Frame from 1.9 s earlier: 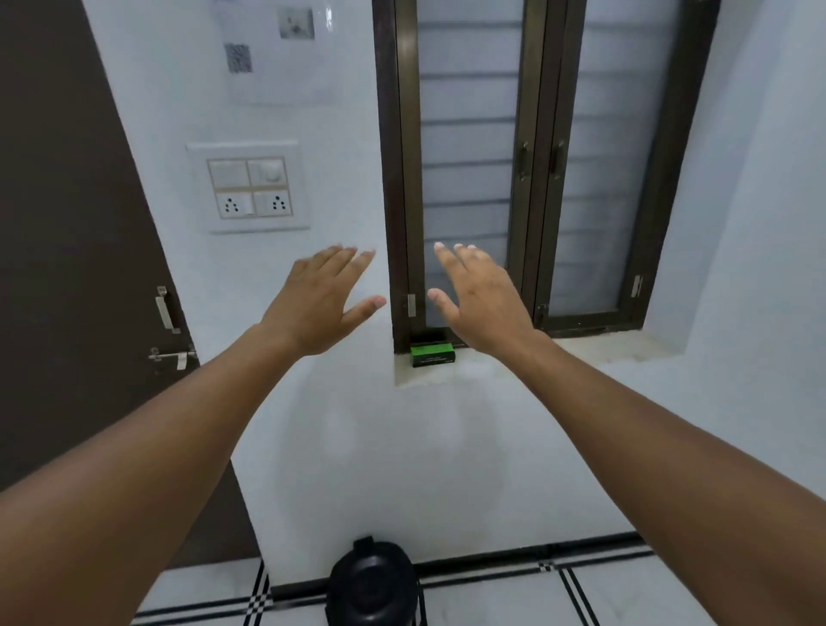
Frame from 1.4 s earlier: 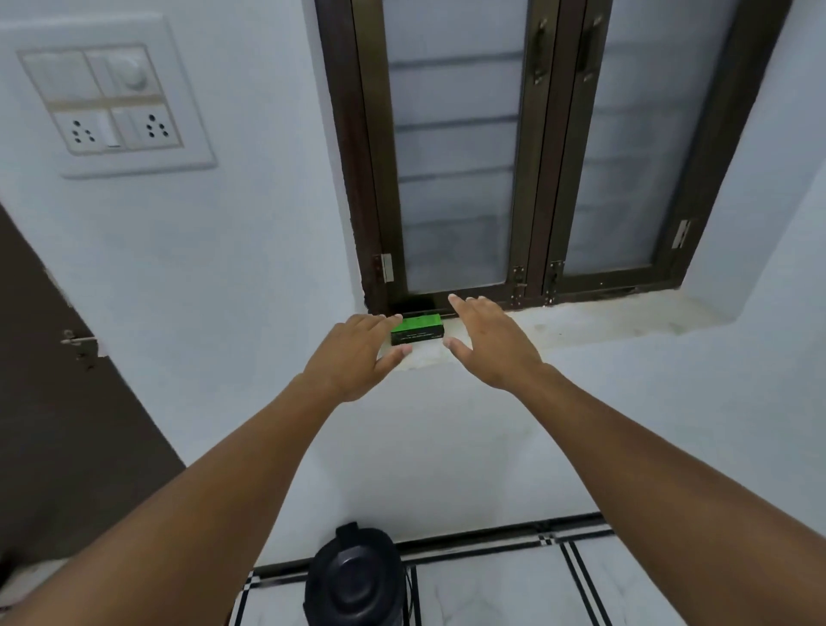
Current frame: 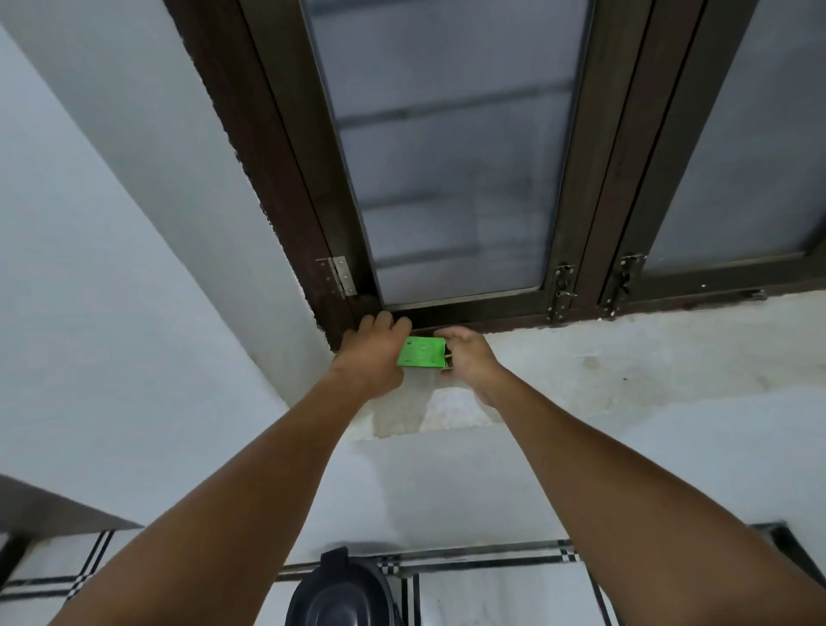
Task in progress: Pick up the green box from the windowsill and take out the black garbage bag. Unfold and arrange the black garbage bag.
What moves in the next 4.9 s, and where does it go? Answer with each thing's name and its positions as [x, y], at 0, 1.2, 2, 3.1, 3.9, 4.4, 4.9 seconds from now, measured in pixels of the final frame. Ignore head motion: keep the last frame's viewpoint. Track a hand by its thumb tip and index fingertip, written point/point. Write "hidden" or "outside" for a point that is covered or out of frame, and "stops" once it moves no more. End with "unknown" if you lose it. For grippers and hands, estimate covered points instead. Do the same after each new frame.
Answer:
green and black cardboard box: [421, 352] [446, 319] [414, 362] [389, 377] stops
roll of black garbage bags: hidden [468, 352] [468, 346] [414, 316] [412, 336] [414, 345] [407, 350]
left hand: [388, 370]/[400, 335] [414, 302]/[441, 274] [417, 352]/[419, 327] [421, 320]/[429, 310] [418, 307]/[429, 310] [415, 324]/[420, 315] [418, 336]/[424, 320]
right hand: [453, 342]/[432, 339] [469, 327]/[456, 340] [480, 300]/[494, 317] [444, 305]/[433, 295] [425, 292]/[449, 326] [461, 312]/[457, 295] [424, 337]/[441, 339]

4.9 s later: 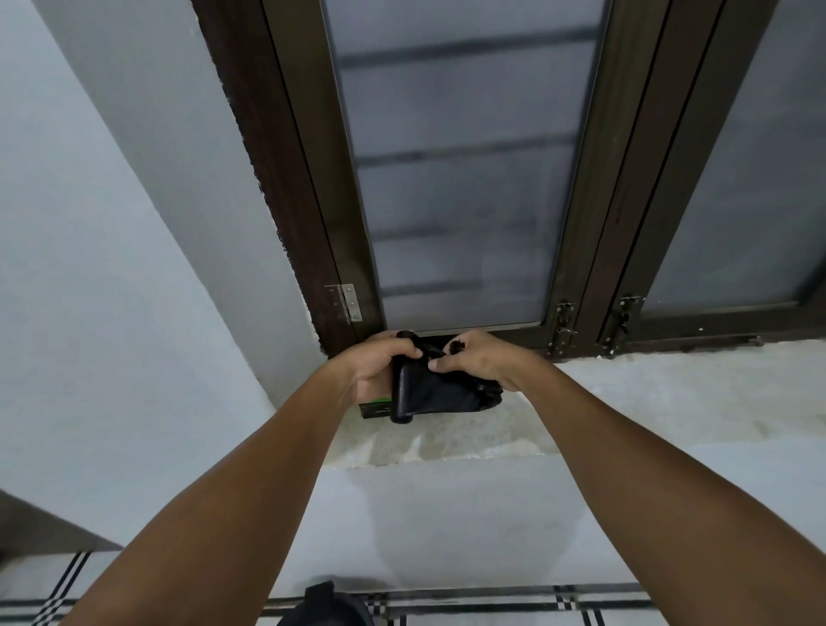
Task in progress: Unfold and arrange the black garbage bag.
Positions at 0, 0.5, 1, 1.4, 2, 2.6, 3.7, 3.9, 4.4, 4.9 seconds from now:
roll of black garbage bags: [409, 378] [407, 377] [400, 361] [403, 357] [396, 350] [396, 350] [390, 356] stops
left hand: [420, 364]/[426, 349] [430, 358]/[427, 354] [423, 345]/[423, 340] [415, 363]/[422, 351] [409, 347]/[414, 345] [404, 354]/[402, 339] [396, 342]/[399, 339] [407, 347]/[404, 337] [398, 355]/[410, 348] [410, 349]/[409, 342]
right hand: [427, 366]/[443, 369] [452, 343]/[450, 333] [438, 322]/[437, 342] [461, 343]/[466, 339] [436, 330]/[443, 340] [469, 337]/[476, 333] [462, 339]/[473, 344] [473, 338]/[490, 333] [441, 325]/[448, 338] [472, 347]/[483, 336]

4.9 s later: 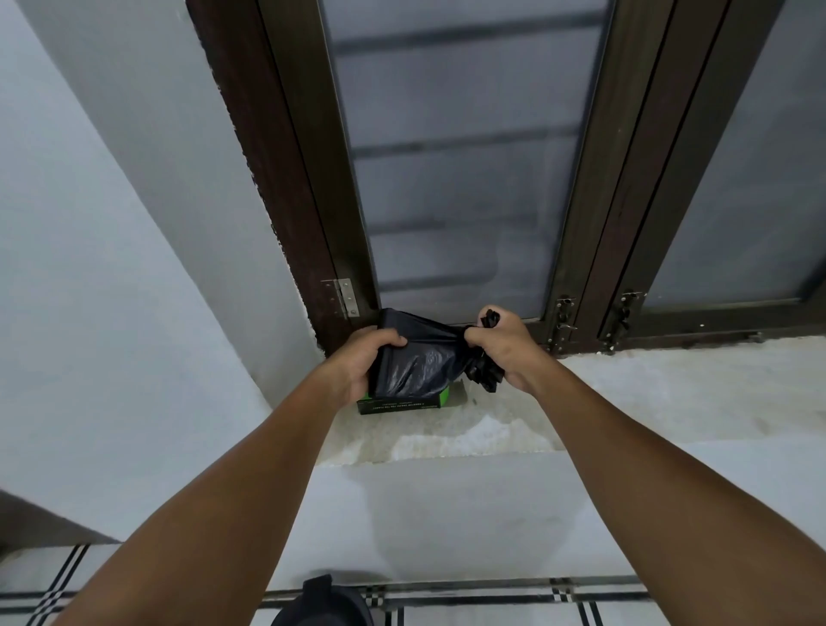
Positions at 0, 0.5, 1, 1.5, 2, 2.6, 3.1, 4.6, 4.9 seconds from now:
roll of black garbage bags: [392, 355] [390, 354] [389, 358] [383, 358] [377, 352] stops
left hand: [408, 345]/[407, 338] [406, 339]/[406, 335] [409, 349]/[397, 333] [412, 346]/[404, 334] [385, 346]/[392, 335] [402, 341]/[396, 334] [395, 339]/[389, 335] [362, 325]/[372, 343] [392, 330]/[385, 344]
right hand: [471, 343]/[482, 332] [454, 314]/[460, 329] [465, 338]/[478, 340] [481, 329]/[493, 332] [486, 329]/[499, 329] [511, 319]/[508, 320] [488, 318]/[485, 321] [508, 334]/[510, 350] [511, 338]/[519, 357]

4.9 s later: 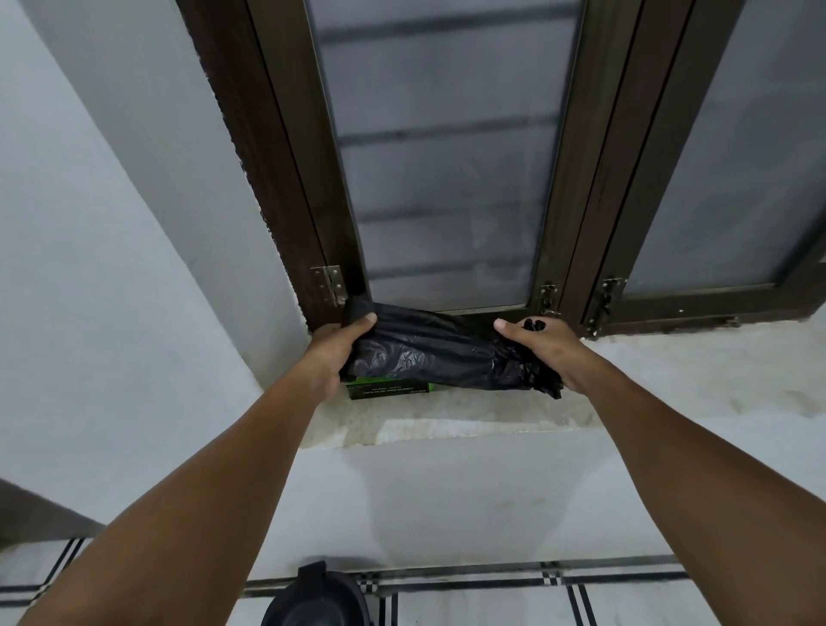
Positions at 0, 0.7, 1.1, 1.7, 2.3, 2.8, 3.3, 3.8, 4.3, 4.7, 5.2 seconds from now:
roll of black garbage bags: [363, 341] [366, 341] [374, 340] [384, 341] [396, 342] [408, 338] [416, 333] [423, 326] [403, 326] [406, 321] [398, 323]
left hand: [380, 315]/[374, 330] [377, 313]/[380, 328] [397, 316]/[392, 332] [405, 319]/[400, 333] [417, 321]/[412, 326] [432, 308]/[427, 323] [435, 318]/[424, 338] [433, 317]/[414, 319] [413, 303]/[421, 319] [409, 298]/[425, 313] [387, 284]/[404, 303]
right hand: [495, 321]/[504, 341] [488, 324]/[493, 335] [481, 326]/[484, 332] [465, 335]/[471, 332] [443, 336]/[448, 338] [433, 349]/[435, 342] [434, 354]/[438, 353] [433, 348]/[436, 353] [443, 300]/[437, 319] [449, 294]/[436, 304] [430, 309]/[437, 330]

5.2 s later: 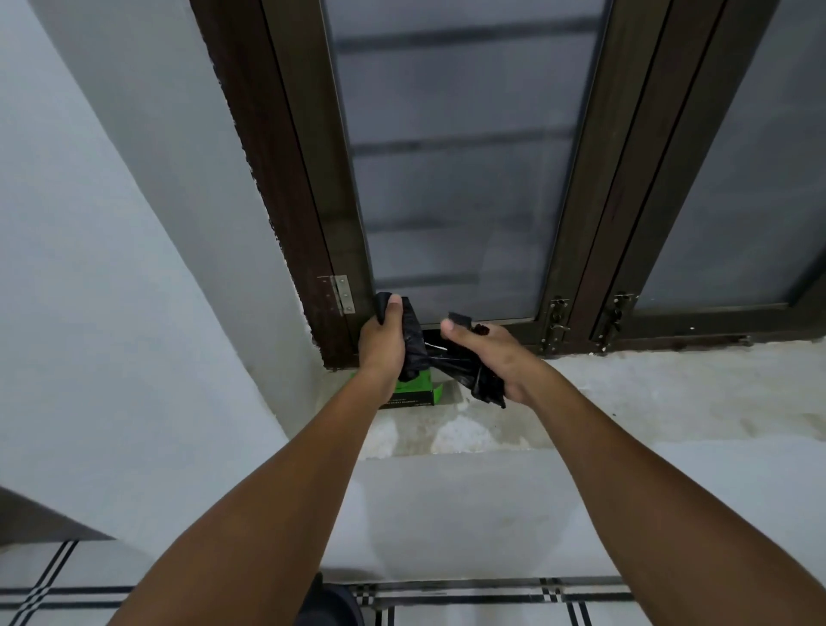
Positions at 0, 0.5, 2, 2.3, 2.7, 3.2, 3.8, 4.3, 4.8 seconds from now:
roll of black garbage bags: [405, 336] [402, 344] [410, 343] [377, 356] [424, 355] [439, 354] [437, 340] [433, 359] [461, 359]
loose black garbage bag: [469, 365] [471, 384] [500, 376] [531, 356] [492, 392] [506, 386] [536, 374] stops
left hand: [395, 295]/[411, 315] [394, 307]/[400, 335] [413, 311]/[401, 335] [382, 327]/[371, 351] [426, 315]/[428, 346] [445, 319]/[443, 333] [412, 330]/[416, 336] [408, 347]/[412, 338] [399, 401]/[399, 353]
right hand: [439, 324]/[446, 344] [424, 361]/[432, 375] [486, 335]/[506, 352] [520, 310]/[545, 328] [466, 373]/[466, 376] [498, 372]/[503, 343] [438, 338]/[441, 338] [447, 341]/[451, 344] [484, 344]/[483, 340]

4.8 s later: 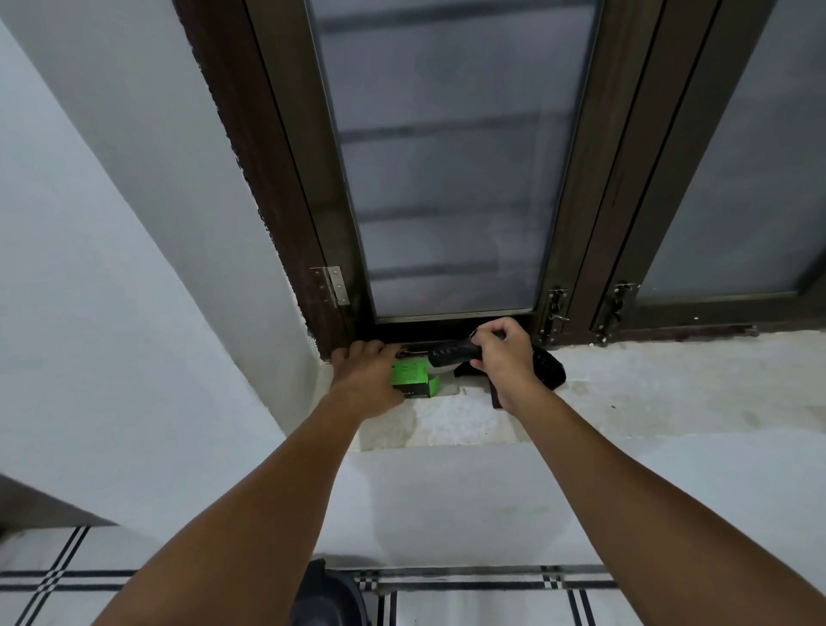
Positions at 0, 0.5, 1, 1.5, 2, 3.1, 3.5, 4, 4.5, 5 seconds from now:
green and black cardboard box: [405, 377] [403, 362] [415, 344] [410, 342] [412, 335] [405, 372] [385, 375] stops
loose black garbage bag: [538, 370] [538, 370] [538, 370] [538, 370] [538, 370] [538, 370] [538, 370] [464, 383] [419, 479] outside
left hand: [395, 393]/[395, 345] [384, 383]/[390, 352] [413, 371]/[403, 344] [408, 370]/[399, 337] [409, 366]/[402, 335] [389, 385]/[387, 347] [400, 373]/[393, 337] [449, 382]/[434, 338] [389, 449]/[419, 431] outside
right hand: [480, 335]/[479, 332] [469, 335]/[467, 330] [460, 308]/[439, 325] [444, 327]/[448, 315] [447, 316]/[448, 316] [430, 392]/[425, 367] [474, 369]/[488, 335] [490, 373]/[482, 380] [484, 483]/[463, 471] outside

